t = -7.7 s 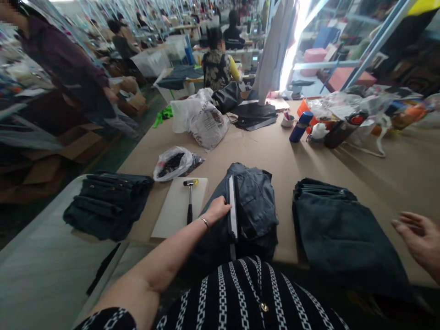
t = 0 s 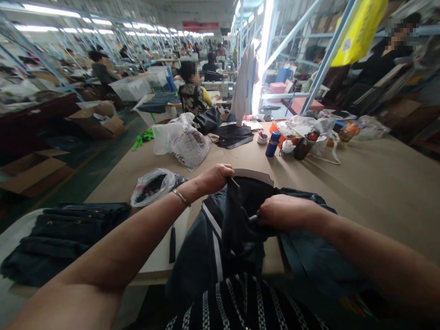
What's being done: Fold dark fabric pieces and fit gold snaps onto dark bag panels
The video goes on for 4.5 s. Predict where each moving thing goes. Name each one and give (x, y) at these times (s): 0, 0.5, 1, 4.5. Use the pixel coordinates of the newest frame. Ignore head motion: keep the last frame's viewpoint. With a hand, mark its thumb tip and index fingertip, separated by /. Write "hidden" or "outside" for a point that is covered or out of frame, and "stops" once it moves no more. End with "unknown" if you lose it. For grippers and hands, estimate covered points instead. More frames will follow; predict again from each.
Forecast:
dark fabric piece with zipper: (246, 220) (272, 216) (311, 240) hidden
dark fabric piece with zipper: hidden hidden (234, 216) (304, 242)
left hand: (229, 181)/(231, 186) (248, 184)/(250, 182) (214, 230)/(220, 227) (211, 241)/(209, 241)
right hand: (255, 217)/(263, 218) (296, 195)/(286, 194) (316, 224)/(314, 216) (323, 222)/(320, 214)

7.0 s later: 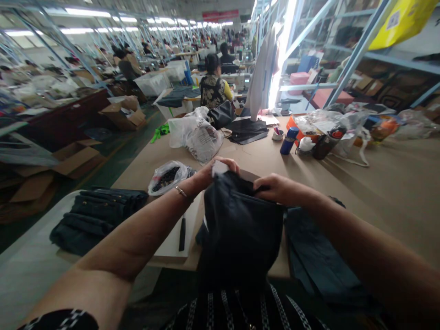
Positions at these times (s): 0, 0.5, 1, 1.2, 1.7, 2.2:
dark fabric piece with zipper: (241, 229) (258, 204) (325, 248) stops
dark fabric piece with zipper: hidden hidden (235, 209) (234, 207) (244, 215) (242, 216)
left hand: (236, 180)/(234, 180) (238, 184)/(237, 183) (210, 220)/(207, 226) (216, 210)/(213, 210) (232, 221)/(239, 208) (244, 212)/(242, 205)
right hand: (255, 196)/(256, 198) (287, 192)/(282, 186) (318, 223)/(316, 215) (257, 216)/(254, 213) (240, 207)/(239, 203) (244, 209)/(243, 210)

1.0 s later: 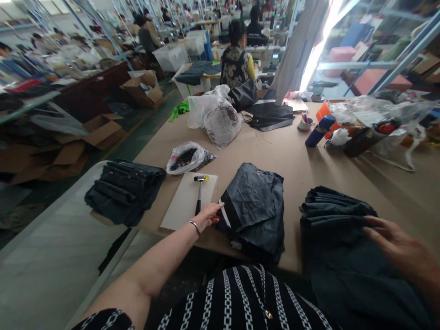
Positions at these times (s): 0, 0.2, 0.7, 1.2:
dark fabric piece with zipper: (252, 197) (252, 196) (264, 206) (263, 207)
left hand: (225, 204)/(221, 209) (233, 196)/(230, 196) (251, 210)/(259, 198) (267, 203)/(264, 196)
right hand: (348, 227)/(346, 218) (280, 209)/(276, 205) (262, 197)/(259, 193) (265, 199)/(263, 201)

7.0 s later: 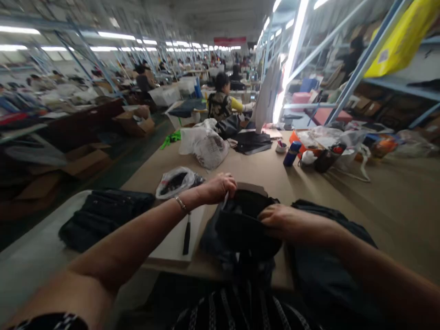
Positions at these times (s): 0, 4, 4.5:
dark fabric piece with zipper: (247, 225) (331, 271) (331, 271)
dark fabric piece with zipper: hidden (238, 221) (250, 213)
left hand: (228, 200)/(230, 202) (241, 189)/(242, 193) unknown
right hand: (265, 223)/(265, 228) (261, 221)/(265, 226) (281, 206)/(273, 204)

